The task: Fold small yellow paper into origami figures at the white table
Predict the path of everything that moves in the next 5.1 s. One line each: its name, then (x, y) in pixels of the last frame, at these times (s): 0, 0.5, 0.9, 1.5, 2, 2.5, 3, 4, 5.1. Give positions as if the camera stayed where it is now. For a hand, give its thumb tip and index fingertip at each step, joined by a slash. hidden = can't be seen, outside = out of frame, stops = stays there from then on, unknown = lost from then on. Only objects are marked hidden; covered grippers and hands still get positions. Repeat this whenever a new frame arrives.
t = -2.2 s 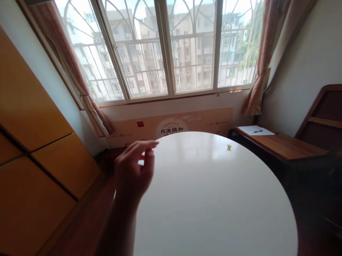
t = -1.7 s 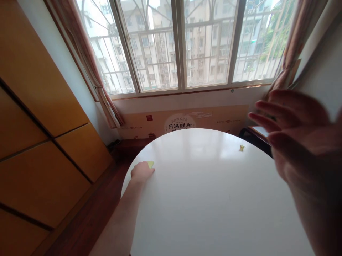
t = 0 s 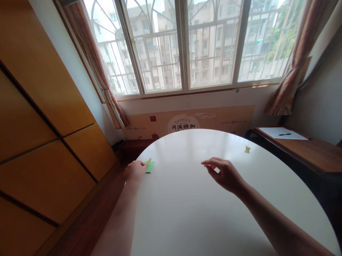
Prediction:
small yellow paper sheet: (148, 164) (147, 160) (165, 163) (208, 170) (205, 169) (199, 167) (197, 171) (196, 161) (200, 168)
left hand: (146, 166)/(144, 167) (144, 161)/(143, 163) (187, 152)/(186, 153) (201, 171)/(201, 171) (198, 166)/(197, 167) (197, 163)/(194, 166) (196, 162)/(199, 170) (198, 161)/(194, 161) (201, 165)/(199, 169)
right hand: (209, 167)/(201, 166) (208, 168)/(201, 167) (209, 155)/(200, 159) (203, 165)/(201, 168) (201, 164)/(201, 169) (202, 167)/(201, 166) (202, 169)/(200, 167) (200, 166)/(198, 165) (201, 166)/(201, 170)

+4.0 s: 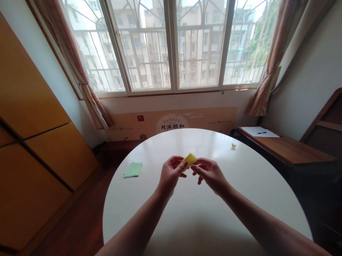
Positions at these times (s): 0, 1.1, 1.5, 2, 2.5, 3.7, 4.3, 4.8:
small yellow paper sheet: (189, 161) (194, 170) (195, 178) (196, 183) (196, 183) (196, 179) (192, 177) (191, 166)
left hand: (189, 161)/(185, 161) (192, 165)/(190, 169) (190, 169)/(192, 169) (190, 176)/(192, 175) (190, 175)/(191, 176) (188, 168)/(188, 173) (191, 172)/(189, 178) (185, 163)/(183, 169)
right hand: (191, 166)/(189, 165) (193, 166)/(192, 171) (191, 172)/(192, 179) (191, 178)/(193, 185) (191, 176)/(193, 184) (192, 174)/(193, 182) (191, 173)/(192, 180) (196, 164)/(195, 167)

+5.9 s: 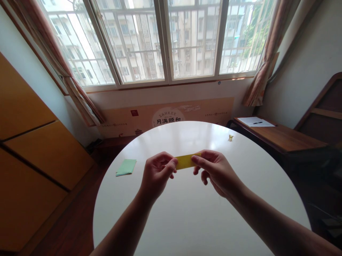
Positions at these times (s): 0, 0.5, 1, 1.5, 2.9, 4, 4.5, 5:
small yellow paper sheet: (185, 161) (185, 162) (185, 169) (191, 168) (190, 176) (194, 181) (192, 177) (191, 176)
left hand: (177, 159)/(177, 166) (177, 159)/(177, 166) (186, 166)/(183, 173) (187, 164)/(187, 170) (186, 167)/(184, 172) (184, 169)/(185, 166) (186, 167)/(185, 172) (186, 165)/(184, 170)
right hand: (191, 157)/(191, 162) (192, 157)/(192, 163) (185, 164)/(188, 168) (189, 159)/(191, 165) (185, 170)/(186, 173) (186, 170)/(188, 176) (188, 164)/(189, 171) (189, 161)/(191, 168)

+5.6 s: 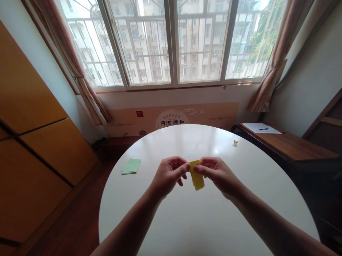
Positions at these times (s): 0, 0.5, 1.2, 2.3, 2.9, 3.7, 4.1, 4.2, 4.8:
small yellow paper sheet: (197, 176) (196, 179) (197, 160) (199, 191) (199, 190) (200, 188) (200, 184) (200, 182) (200, 180)
left hand: (192, 165)/(189, 170) (192, 168)/(190, 172) (189, 177)/(192, 171) (200, 176)/(195, 185) (201, 175)/(198, 183) (202, 174)/(198, 184) (198, 169)/(196, 180) (198, 169)/(197, 179) (195, 166)/(195, 173)
right hand: (194, 166)/(200, 175) (190, 172)/(197, 178) (199, 159)/(200, 162) (199, 180)/(201, 179) (199, 181)/(201, 180) (201, 176)/(202, 180) (202, 171)/(203, 176) (202, 171)/(203, 175) (203, 167)/(203, 171)

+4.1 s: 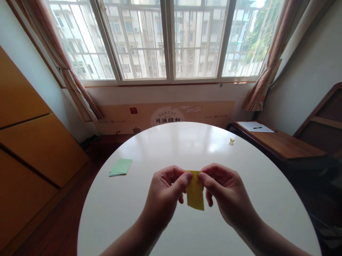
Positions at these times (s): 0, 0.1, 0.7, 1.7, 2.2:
small yellow paper sheet: (195, 191) (195, 189) (195, 186) (197, 178) (198, 175)
left hand: (192, 173)/(191, 186) (193, 173)/(191, 184) (190, 169)/(190, 178) (194, 175)/(194, 185) (193, 176)/(190, 191)
right hand: (198, 176)/(198, 180) (198, 175)/(199, 180) (199, 171)/(198, 175) (202, 165)/(200, 169) (204, 162)/(201, 166)

